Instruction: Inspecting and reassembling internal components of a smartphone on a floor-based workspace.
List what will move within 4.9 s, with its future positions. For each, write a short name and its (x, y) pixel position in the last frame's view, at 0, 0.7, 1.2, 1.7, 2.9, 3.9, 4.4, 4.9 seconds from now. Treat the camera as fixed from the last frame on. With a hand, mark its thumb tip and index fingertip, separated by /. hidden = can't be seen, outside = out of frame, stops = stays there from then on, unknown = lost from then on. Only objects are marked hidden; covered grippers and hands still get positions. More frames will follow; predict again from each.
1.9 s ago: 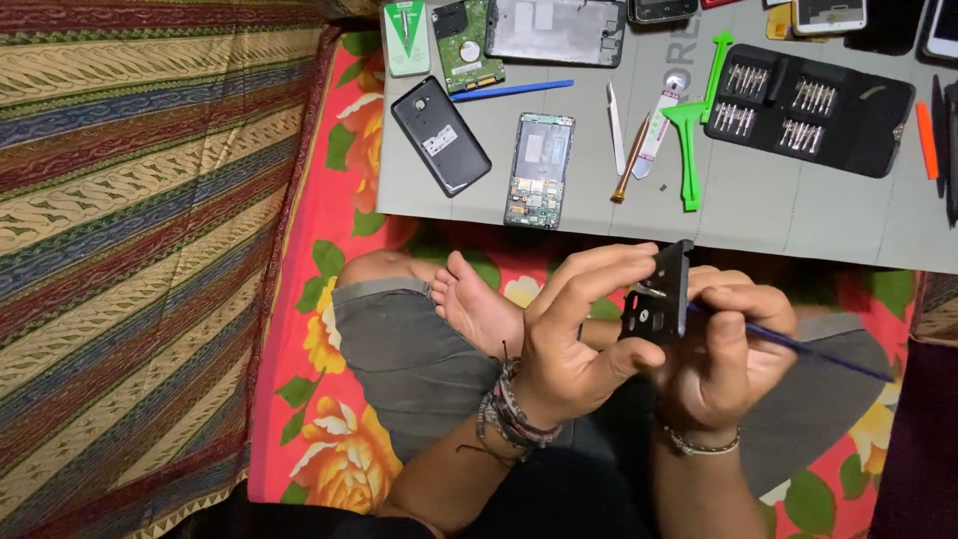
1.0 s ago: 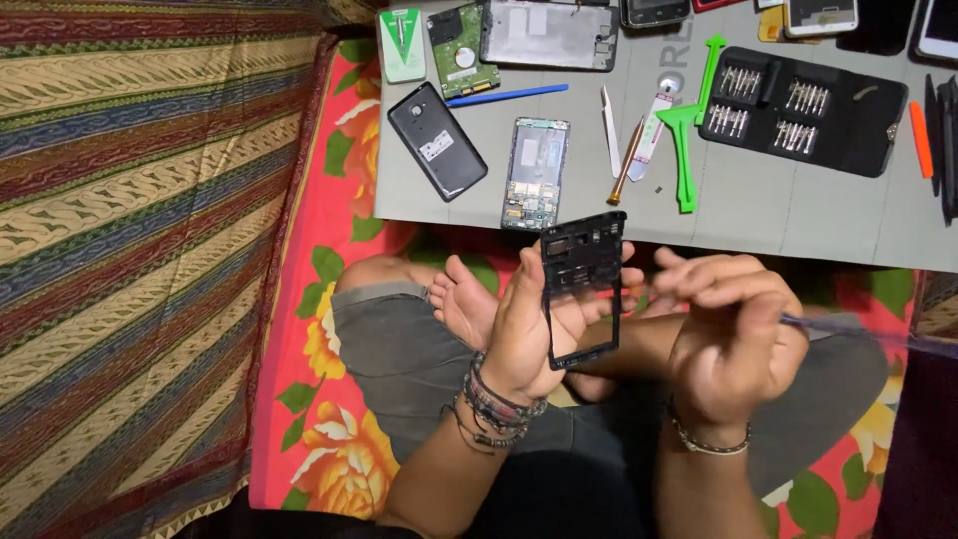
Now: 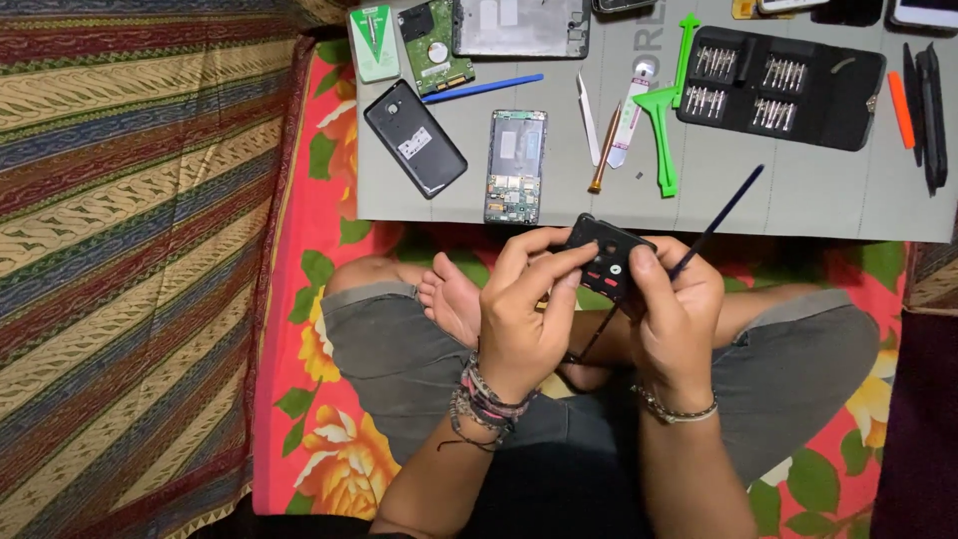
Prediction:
black phone midframe: (591, 287) (578, 278) (579, 289) (582, 293) (610, 305) (604, 310) (603, 304) (580, 296)
thin dark blue paintbrush: (689, 258) (598, 270) (635, 271) (652, 271) (701, 260) (699, 274) (686, 266) (803, 291)
left hand: (576, 269)/(598, 246) (559, 259)/(565, 232) (564, 269)/(550, 220) (570, 277)/(563, 227) (610, 284)/(611, 241) (596, 283)/(595, 272) (596, 275)/(595, 265) (569, 274)/(571, 257)
right hand: (637, 251)/(620, 253) (569, 263)/(583, 251) (588, 266)/(594, 249) (599, 259)/(603, 246) (618, 279)/(632, 249) (614, 293)/(618, 260) (609, 276)/(613, 251) (807, 292)/(706, 267)

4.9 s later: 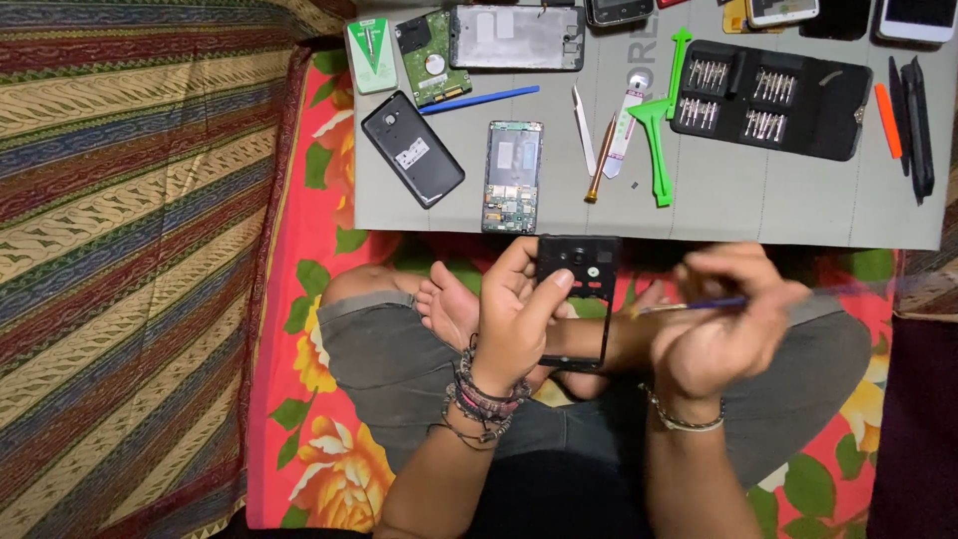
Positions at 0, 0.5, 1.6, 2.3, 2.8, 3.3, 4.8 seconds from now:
black phone midframe: (575, 301) (572, 289) (529, 304) (537, 334) (550, 328) (553, 332) (552, 305)
thin dark blue paintbrush: (793, 295) (686, 347) (607, 367) (694, 378) (728, 381) (729, 362) (691, 355)
left hand: (564, 279)/(565, 262) (561, 260)/(568, 261) (524, 268)/(561, 279) (536, 284)/(563, 315) (558, 273)/(570, 312) (551, 281)/(589, 298) (526, 262)/(561, 267)
right hand: (798, 296)/(699, 271) (619, 289)/(593, 289) (560, 328)/(548, 301) (580, 329)/(578, 311) (577, 320)/(592, 311) (560, 303)/(589, 310) (594, 284)/(594, 266)

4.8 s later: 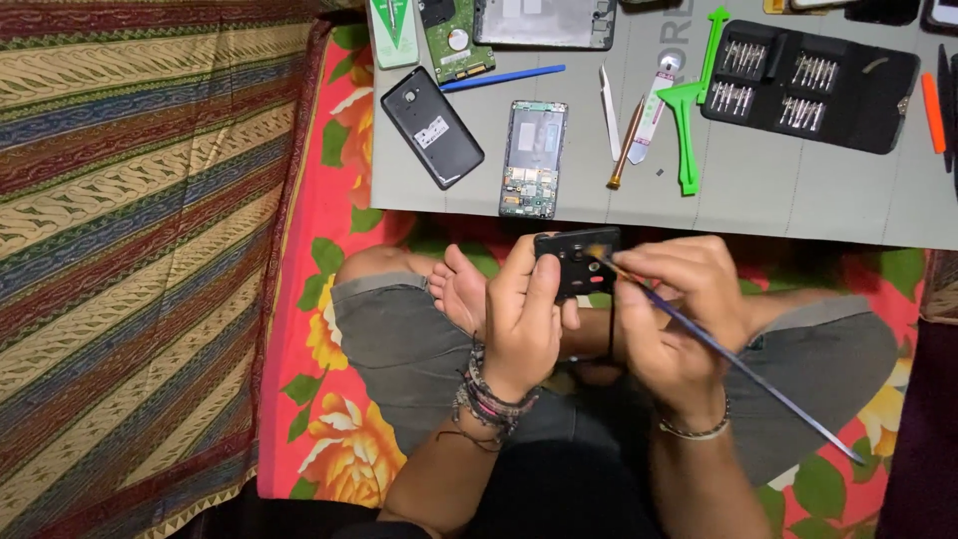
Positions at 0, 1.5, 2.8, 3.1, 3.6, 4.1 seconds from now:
black phone midframe: (576, 295) (573, 284) (573, 272) (572, 271) (576, 287) (570, 289)
thin dark blue paintbrush: (723, 353) (663, 350) (639, 364) (630, 352) (659, 334) (726, 327)
left hand: (552, 250)/(587, 257) (517, 242)/(578, 214) (523, 235)/(575, 205) (520, 230)/(552, 185) (543, 257)/(584, 212) (529, 240)/(584, 201)
right hand: (623, 276)/(624, 257) (579, 283)/(573, 281) (574, 292)/(580, 281) (572, 283)/(564, 272) (575, 259)/(570, 251) (635, 241)/(629, 242)

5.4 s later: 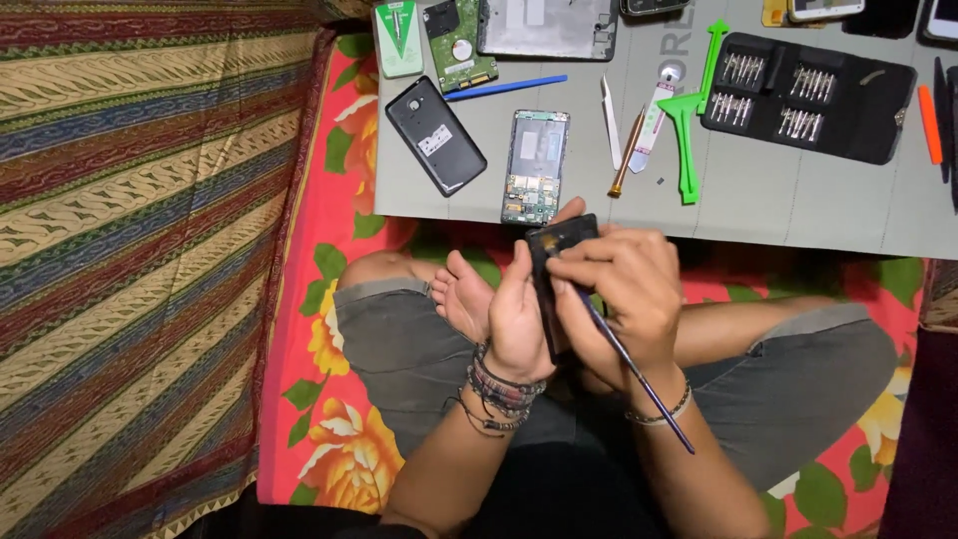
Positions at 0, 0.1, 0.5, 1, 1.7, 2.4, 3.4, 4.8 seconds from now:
black phone midframe: (563, 284) (557, 282) (563, 287) (558, 279) (561, 289) (563, 295) (576, 292) (586, 296)
thin dark blue paintbrush: (618, 346) (617, 345) (653, 323) (653, 322) (701, 328) (735, 326) (779, 346) (744, 320)
left hand: (517, 246)/(568, 205) (507, 241)/(561, 199) (505, 240)/(565, 198) (499, 235)/(557, 195) (505, 238)/(568, 204) (500, 237)/(581, 233) (628, 333)/(593, 283) (632, 331)/(603, 283)
right hand: (555, 270)/(546, 269) (557, 271)/(545, 267) (589, 248)/(575, 244) (593, 252)/(582, 248) (617, 255)/(612, 256) (659, 255)/(653, 253) (682, 290)/(688, 273) (686, 262)/(643, 244)

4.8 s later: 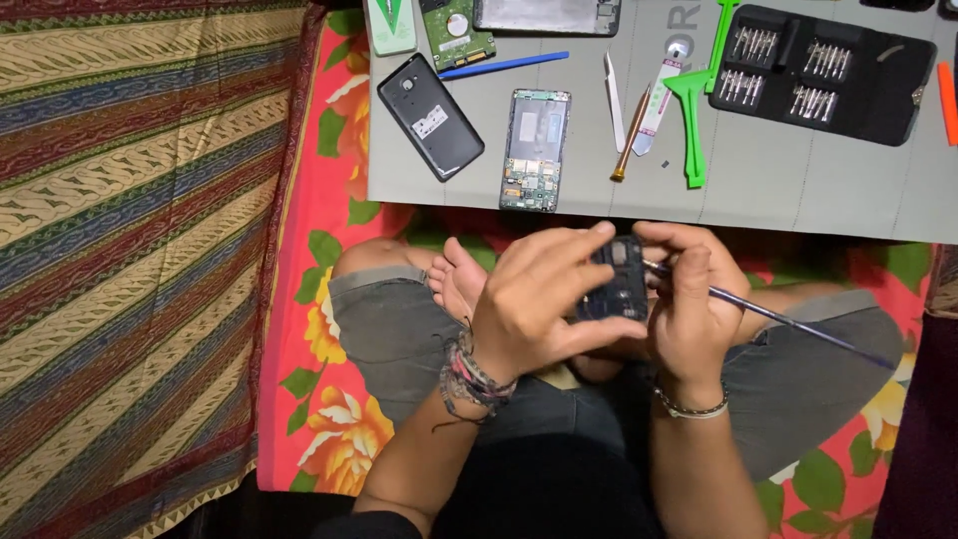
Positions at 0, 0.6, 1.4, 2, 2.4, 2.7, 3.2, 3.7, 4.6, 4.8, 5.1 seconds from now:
black phone midframe: (591, 284) (545, 259) (519, 207) (526, 201) (535, 202) (567, 226) (552, 219) (574, 244) (568, 246) (577, 253) (583, 270)
thin dark blue paintbrush: (756, 310) (683, 307) (694, 338) (653, 362) (681, 359) (678, 331) (689, 344) (662, 316) (654, 318) (681, 296) (725, 266)
left hand: (639, 322)/(609, 271) (485, 201)/(551, 190) (440, 160)/(512, 133) (441, 168)/(499, 128) (453, 166)/(512, 133) (490, 183)/(565, 160) (476, 173)/(539, 146) (512, 200)/(582, 179) (511, 196)/(570, 185) (520, 204)/(569, 197) (528, 211)/(586, 204)
right hand: (696, 250)/(652, 231) (593, 249)/(584, 242) (591, 297)/(589, 293) (559, 307)/(553, 304) (577, 298)/(570, 298) (569, 275)/(563, 276) (575, 289)/(563, 286) (574, 244)/(561, 239) (546, 264)/(540, 265) (568, 239)/(564, 234) (634, 199)/(638, 187)

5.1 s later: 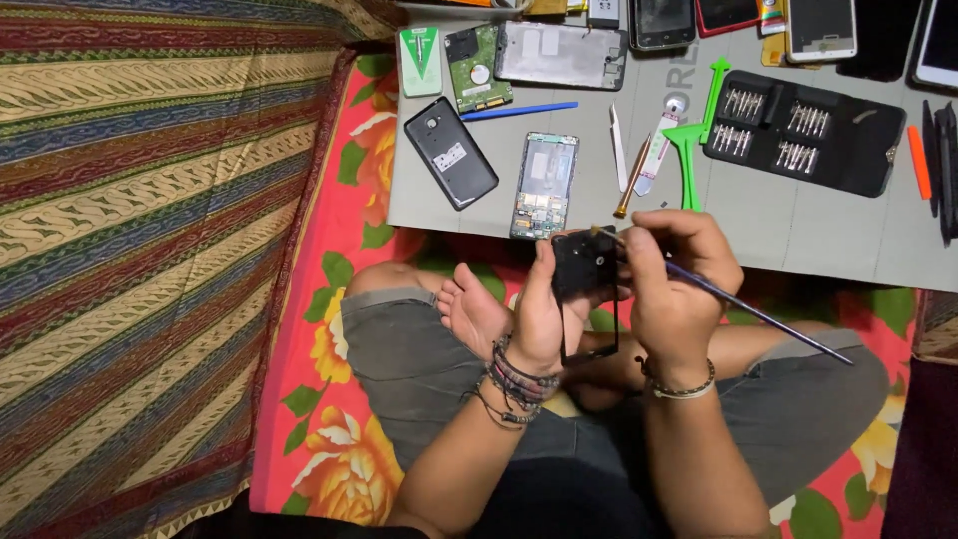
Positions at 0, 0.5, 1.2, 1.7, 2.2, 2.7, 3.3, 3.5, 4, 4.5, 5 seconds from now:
black phone midframe: (587, 295) (553, 294) (513, 300) (637, 251) (666, 258) (681, 254) (702, 252) (702, 251) (704, 250) (694, 244) (681, 243)
thin dark blue paintbrush: (720, 293) (708, 309) (588, 329) (710, 306) (733, 309) (746, 307) (764, 305) (764, 304) (765, 307) (758, 300) (741, 299)
opened phone with exposed circuit board: (543, 186) (543, 186) (543, 186) (543, 186) (561, 185) (592, 184) (594, 180) (594, 181) (592, 176) (577, 174) (564, 169)
silver tweezers: (618, 148) (618, 148) (618, 148) (618, 148) (618, 148) (618, 148) (641, 171) (637, 182) (629, 186) stops
left hand: (537, 239)/(590, 234) (500, 238)/(567, 239) (468, 254)/(499, 257) (556, 245)/(528, 227) (580, 222)/(540, 133) (573, 215)/(583, 127) (568, 205)/(650, 161) (584, 198)/(652, 177) (580, 192)/(622, 181) (579, 242)/(569, 184) (554, 229)/(553, 189)
right hand: (637, 230)/(640, 221) (626, 243)/(623, 235) (533, 333)/(536, 339) (649, 286)/(636, 291) (680, 286)/(668, 292) (692, 281)/(679, 289) (712, 279)/(695, 282) (713, 280)/(696, 281) (715, 280)/(699, 284) (705, 275)/(688, 277) (690, 273)/(676, 276)

